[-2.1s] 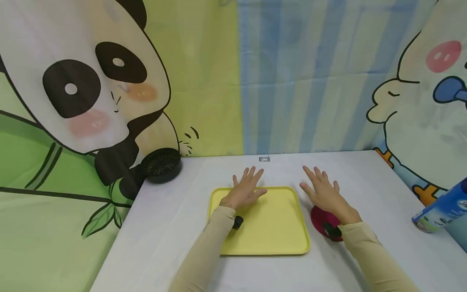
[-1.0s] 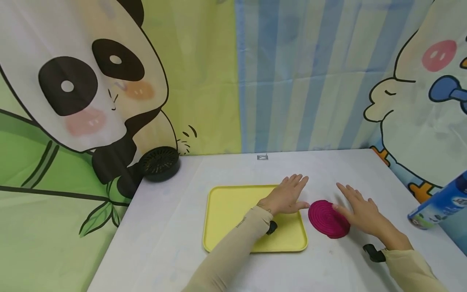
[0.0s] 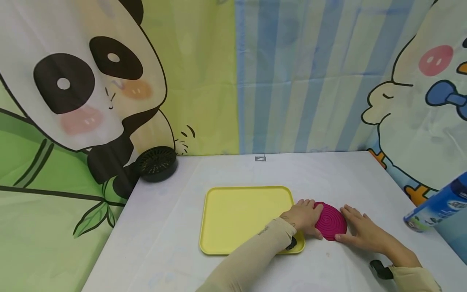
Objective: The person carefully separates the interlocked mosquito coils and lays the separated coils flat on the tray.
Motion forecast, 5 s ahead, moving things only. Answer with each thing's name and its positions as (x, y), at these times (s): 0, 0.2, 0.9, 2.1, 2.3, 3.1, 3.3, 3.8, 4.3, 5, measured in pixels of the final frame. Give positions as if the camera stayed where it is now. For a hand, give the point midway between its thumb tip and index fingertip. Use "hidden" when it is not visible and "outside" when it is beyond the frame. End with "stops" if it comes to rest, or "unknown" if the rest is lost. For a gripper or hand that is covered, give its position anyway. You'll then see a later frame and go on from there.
magenta spiral mosquito coil: (331, 221) (330, 221) (330, 220) (331, 220) (331, 221) (331, 212) (327, 208) (314, 191) (303, 184) (301, 184)
magenta spiral mosquito coil: (331, 222) (331, 222) (331, 221) (332, 221) (332, 222) (331, 212) (328, 209) (316, 191) (304, 185) (302, 185)
left hand: (323, 224) (323, 224) (324, 226) (327, 215) (326, 213) (318, 200) (315, 198) (299, 183) (286, 180) (285, 183)
right hand: (337, 225) (336, 227) (330, 223) (335, 220) (338, 217) (346, 208) (343, 203) (332, 187) (317, 182) (316, 182)

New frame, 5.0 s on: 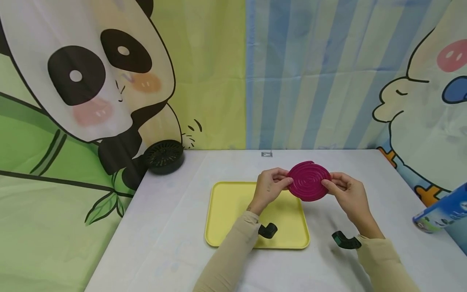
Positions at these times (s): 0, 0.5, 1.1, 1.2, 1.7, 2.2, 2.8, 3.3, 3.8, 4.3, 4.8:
right hand: (323, 179) (329, 182) (333, 180) (334, 180) (332, 181) (332, 182) (330, 183) stops

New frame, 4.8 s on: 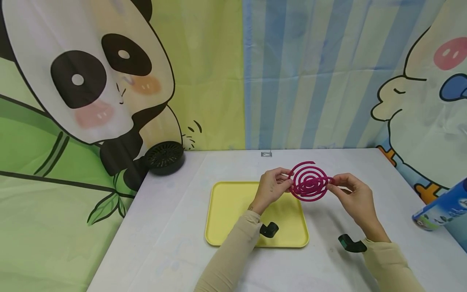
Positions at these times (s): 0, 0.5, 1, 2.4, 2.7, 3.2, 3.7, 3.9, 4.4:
magenta spiral mosquito coil: (309, 180) (307, 181) (306, 183) (306, 191) (306, 192) (310, 192) (311, 197) (311, 200) (307, 195)
magenta spiral mosquito coil: (312, 186) (311, 188) (311, 187) (312, 193) (313, 194) (318, 194) (319, 198) (320, 199) (321, 194)
left hand: (293, 178) (292, 178) (291, 177) (295, 183) (294, 183) (298, 185) (302, 191) stops
right hand: (329, 184) (328, 186) (325, 188) (321, 192) (322, 192) (325, 191) (325, 195) (324, 194) (328, 187)

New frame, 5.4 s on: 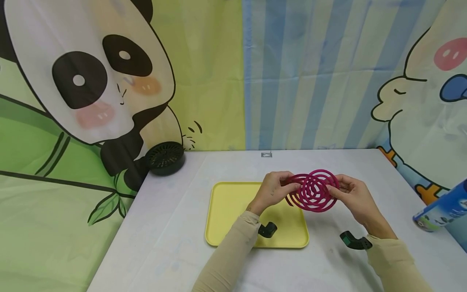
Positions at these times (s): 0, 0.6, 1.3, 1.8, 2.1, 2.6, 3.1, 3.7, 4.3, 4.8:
magenta spiral mosquito coil: (305, 192) (304, 190) (304, 191) (302, 188) (302, 188) (301, 193) (298, 186) stops
left hand: (299, 186) (298, 184) (297, 183) (295, 182) (294, 182) (294, 191) (291, 183) stops

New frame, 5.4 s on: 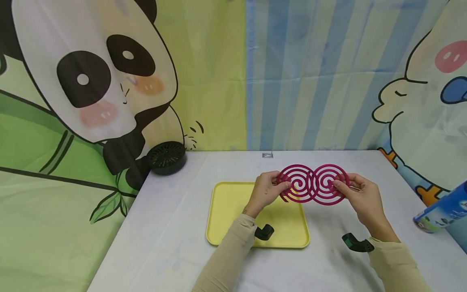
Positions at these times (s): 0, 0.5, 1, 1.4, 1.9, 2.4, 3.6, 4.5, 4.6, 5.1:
magenta spiral mosquito coil: (297, 183) (296, 185) (295, 186) (295, 185) (294, 184) (293, 184) (287, 182) (283, 183) (282, 183) (278, 184)
magenta spiral mosquito coil: (329, 184) (329, 186) (329, 188) (329, 186) (332, 184) (334, 184) (339, 185) (335, 185) (335, 185) (331, 184)
left hand: (289, 184) (288, 184) (288, 185) (287, 185) (286, 185) (284, 185) (279, 183) (275, 184) (275, 184) (271, 185)
right hand: (337, 180) (336, 181) (336, 182) (336, 181) (340, 180) (342, 180) (349, 182) (345, 183) (344, 183) (341, 182)

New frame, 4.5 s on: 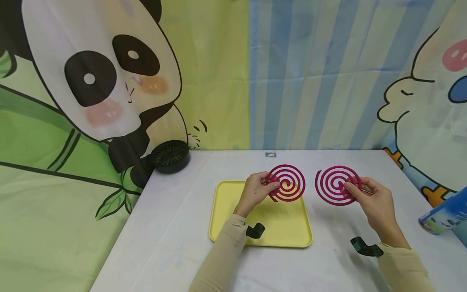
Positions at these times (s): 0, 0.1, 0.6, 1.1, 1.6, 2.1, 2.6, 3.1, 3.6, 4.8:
magenta spiral mosquito coil: (286, 182) (285, 183) (281, 184) (277, 183) (273, 184) (270, 184) (266, 185) (259, 188) (257, 192) (254, 199)
magenta spiral mosquito coil: (339, 185) (338, 185) (335, 184) (329, 182) (323, 181) (318, 181) (313, 181) (306, 184) (302, 186) (296, 191)
left hand: (278, 183) (278, 183) (274, 184) (269, 184) (266, 184) (262, 185) (258, 186) (252, 189) (249, 190) (247, 198)
right hand: (349, 183) (348, 183) (344, 181) (338, 179) (333, 178) (327, 177) (321, 178) (314, 180) (309, 181) (303, 187)

